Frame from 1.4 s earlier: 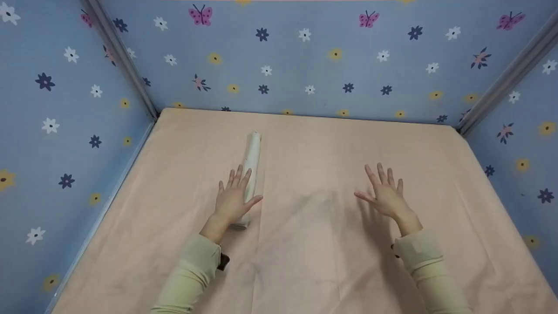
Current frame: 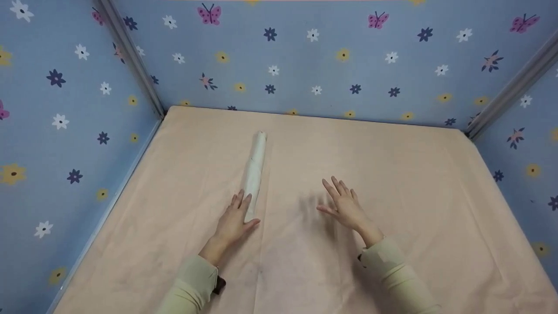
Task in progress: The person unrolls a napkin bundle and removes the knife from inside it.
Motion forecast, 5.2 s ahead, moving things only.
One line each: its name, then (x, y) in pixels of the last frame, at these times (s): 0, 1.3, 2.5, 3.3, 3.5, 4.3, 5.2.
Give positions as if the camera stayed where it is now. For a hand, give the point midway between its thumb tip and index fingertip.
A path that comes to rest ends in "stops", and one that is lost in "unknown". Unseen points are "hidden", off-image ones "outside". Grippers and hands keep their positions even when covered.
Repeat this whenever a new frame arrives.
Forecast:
left hand: (249, 203) (241, 205) (226, 207) (212, 205) (209, 204) (221, 207) (224, 209)
right hand: (315, 189) (273, 202) (254, 205) (247, 204) (245, 203) (233, 198) (230, 201)

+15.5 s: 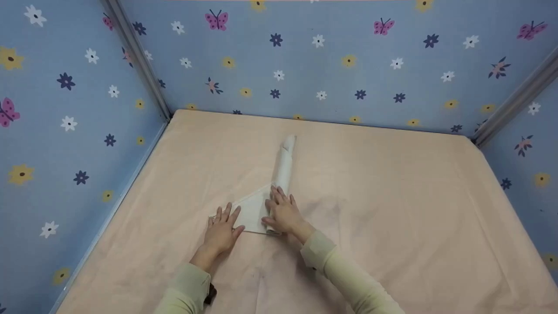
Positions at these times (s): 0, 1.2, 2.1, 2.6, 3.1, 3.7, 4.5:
white cloth napkin: (276, 187) (277, 193) (279, 196) stops
right hand: (258, 206) (270, 208) (279, 208) (285, 208) (292, 210) (296, 210) (282, 202)

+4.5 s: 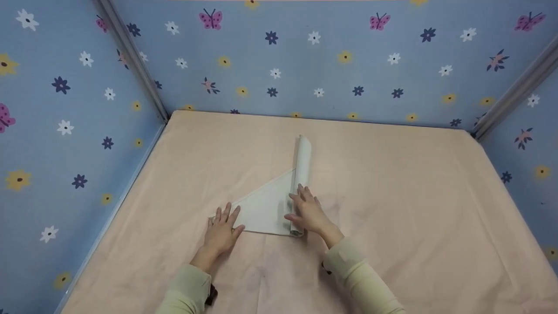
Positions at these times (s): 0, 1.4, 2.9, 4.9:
right hand: (281, 201) (280, 202) (291, 203) (308, 204)

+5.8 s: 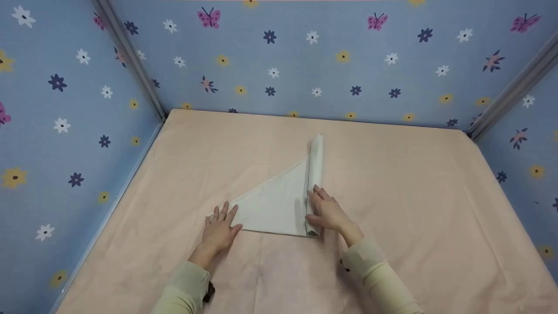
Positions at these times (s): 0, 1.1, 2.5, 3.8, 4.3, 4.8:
right hand: (301, 199) (292, 203) (303, 204) (311, 203) (316, 203) (319, 203)

